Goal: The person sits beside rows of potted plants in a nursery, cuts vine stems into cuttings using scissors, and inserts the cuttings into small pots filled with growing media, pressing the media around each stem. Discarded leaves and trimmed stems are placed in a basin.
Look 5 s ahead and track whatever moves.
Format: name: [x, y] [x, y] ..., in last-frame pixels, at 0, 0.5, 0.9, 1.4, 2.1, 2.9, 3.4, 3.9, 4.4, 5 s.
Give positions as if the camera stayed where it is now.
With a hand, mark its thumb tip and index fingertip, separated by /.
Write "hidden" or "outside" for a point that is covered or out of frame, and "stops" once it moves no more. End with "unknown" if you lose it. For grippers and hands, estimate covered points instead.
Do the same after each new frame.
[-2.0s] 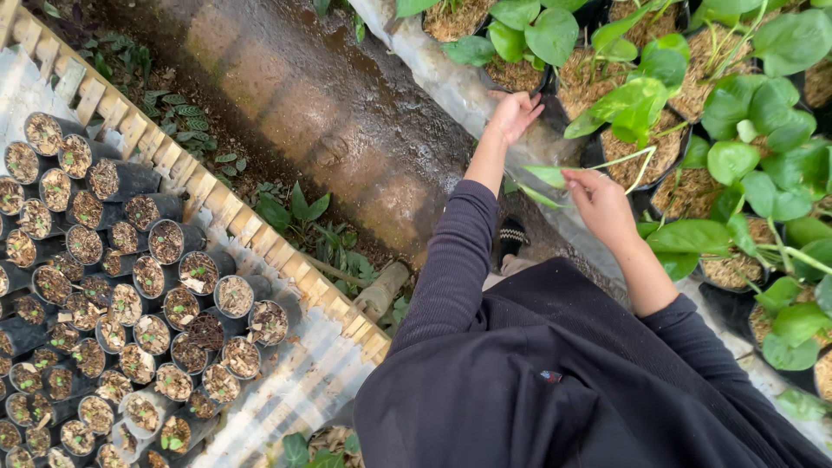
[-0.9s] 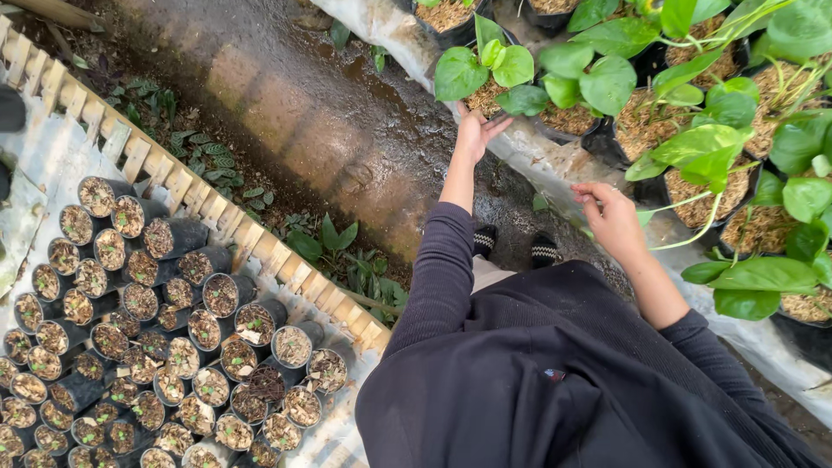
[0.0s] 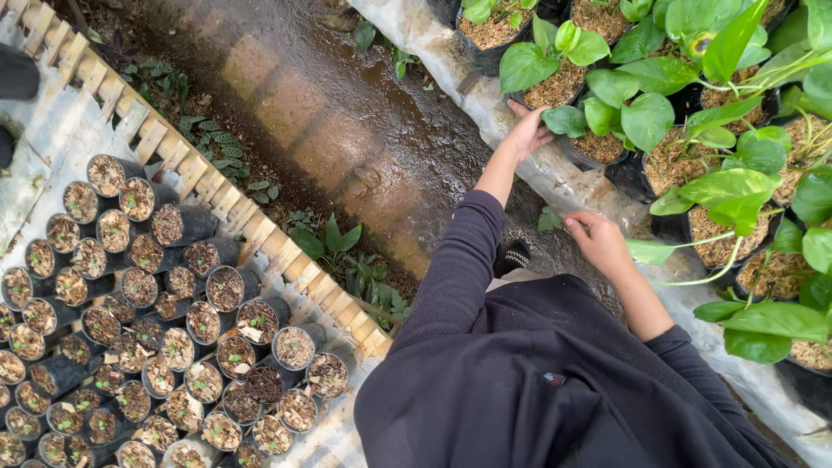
black polybag pot with heart-shaped leaves: [553, 83] [545, 99] stops
black polybag pot with two-leaf cutting: hidden hidden hidden hidden outside outside outside outside outside [614, 318]
left hand: [558, 93]/[507, 93] [489, 110]/[496, 92] outside [412, 30]/[394, 0] [408, 40]/[402, 12] [425, 57]/[423, 26] [424, 52]/[422, 24] [422, 50]/[420, 21] [412, 43]/outside [509, 177]/[539, 158]
right hand: [568, 222]/[568, 217] [571, 205]/[562, 185] [512, 171]/[516, 156] [542, 190]/[542, 184] [383, 2]/[374, 1] outside unknown

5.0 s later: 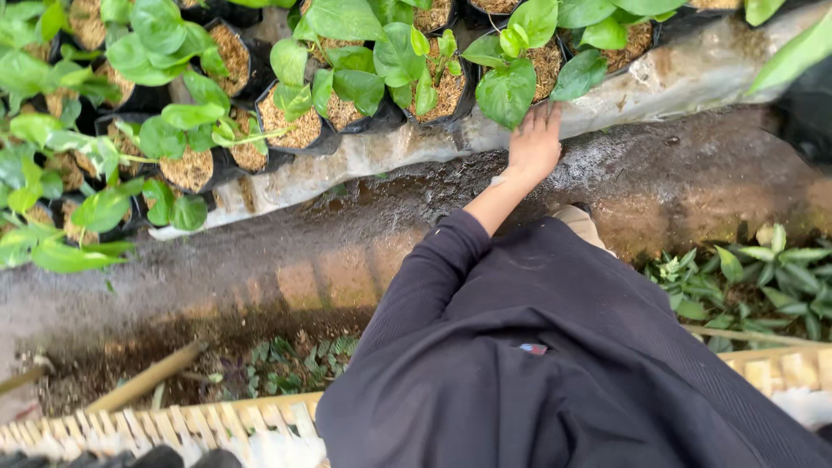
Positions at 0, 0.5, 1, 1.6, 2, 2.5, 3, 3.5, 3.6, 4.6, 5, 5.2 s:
black polybag pot with two-leaf cutting: [806, 114] outside outside outside outside outside outside outside outside outside outside outside
left hand: [552, 138]/[556, 100] [577, 81]/[564, 91] [581, 97]/[572, 107] [596, 98]/[587, 106] [559, 127]/[524, 100] [761, 72]/[744, 44] outside outside outside outside outside outside
right hand: [692, 237]/[681, 208] outside outside outside outside outside outside outside outside outside outside outside

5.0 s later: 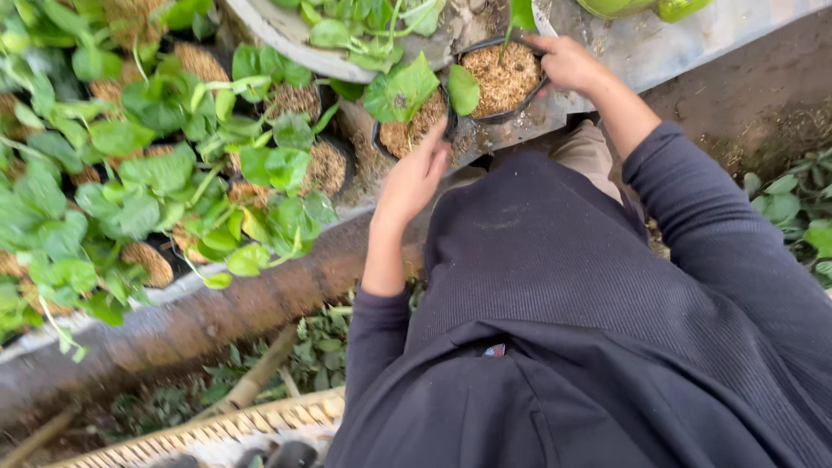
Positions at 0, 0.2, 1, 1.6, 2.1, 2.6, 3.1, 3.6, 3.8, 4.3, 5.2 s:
black polybag pot with two-leaf cutting: [499, 79] [490, 67] [516, 44] [512, 53] [496, 78] [509, 74] stops
black polybag pot with blemished leaf: [412, 126] [412, 126] [412, 126] [412, 126] [412, 126] [412, 126] [425, 122] [421, 131] [389, 132] [381, 130] [372, 134]
scissors: [543, 21] [543, 21] [543, 21] [543, 21] [543, 21] [543, 21] [543, 21] [543, 21] [543, 21] [543, 21] [571, 36]
left hand: [440, 164]/[437, 133] [488, 139]/[483, 103] [502, 125]/[504, 106] [504, 136]/[502, 119] [498, 130]/[496, 105] [493, 119]/[491, 107] [399, 141]/[378, 133] [376, 139]/[376, 134] [363, 148]/[362, 147] [381, 173]/[354, 162] outside
right hand: [540, 62]/[508, 34] [530, 42]/[492, 18] [473, 64]/[474, 51] [551, 39]/[547, 19] [539, 77]/[542, 81] [576, 58]/[587, 57] [578, 43]/[584, 45] [452, 123]/[445, 103] [421, 111]/[406, 88] [409, 95]/[418, 82] [578, 64]/[591, 43]

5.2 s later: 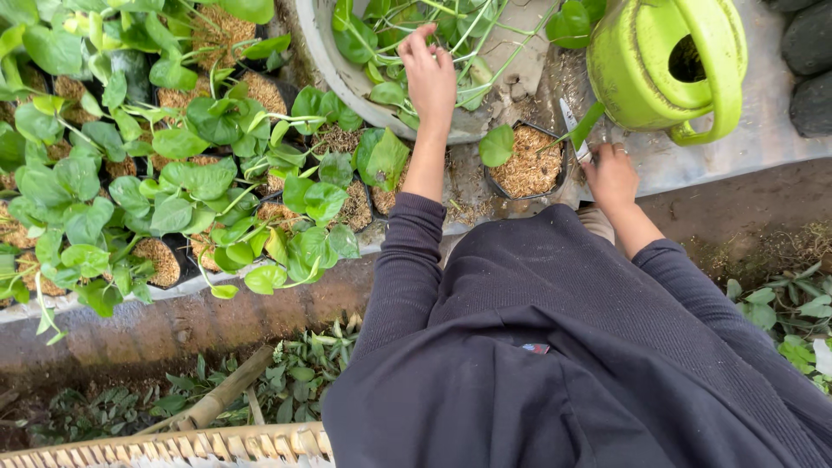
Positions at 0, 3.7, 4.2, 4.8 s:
scissors: [577, 135] hidden hidden [515, 131]
leafy vine cutting: hidden hidden [490, 183] [469, 167]
left hand: [437, 42]/[433, 18] [361, 148]/[363, 116] [496, 107]/[526, 76] [471, 110]/[473, 85]

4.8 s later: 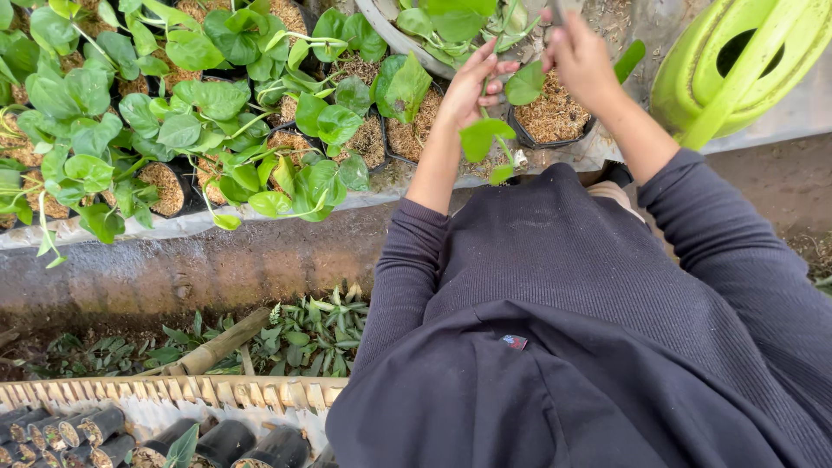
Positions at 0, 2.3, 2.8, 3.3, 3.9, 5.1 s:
scissors: [556, 14] hidden hidden hidden hidden [533, 66]
leafy vine cutting: [491, 110] [496, 141] [487, 151] [494, 145] [534, 151] [521, 149]
left hand: [501, 43]/[506, 19] [511, 63]/[517, 33] [500, 80]/[508, 50] [472, 69]/[491, 49] [534, 66]/[559, 55] [520, 65]/[530, 39]

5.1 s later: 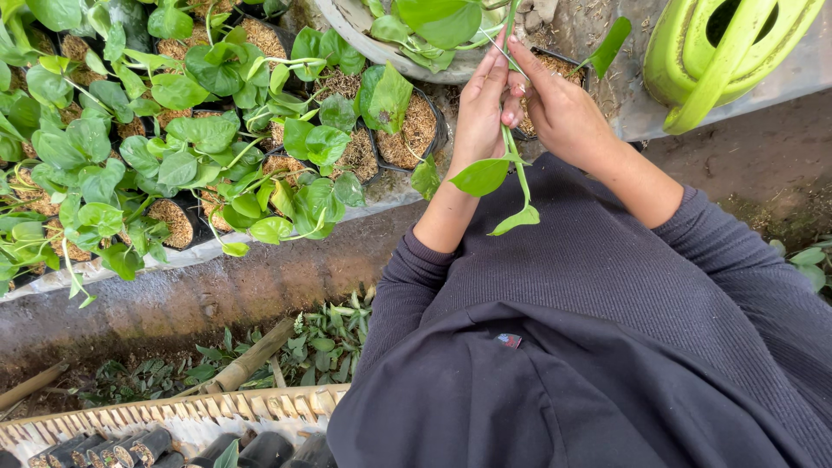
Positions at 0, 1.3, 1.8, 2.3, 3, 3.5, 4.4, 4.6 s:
leafy vine cutting: [510, 143] [513, 151] [544, 143] [558, 49] [544, 55] [511, 82] [533, 95] [539, 95]
left hand: [497, 59]/[505, 30] [515, 70]/[518, 37] [507, 53]/[531, 49] [481, 55]/[498, 50] [552, 82]/[539, 53] [524, 113]/[514, 111] [527, 120]/[517, 117] [528, 120]/[519, 114]

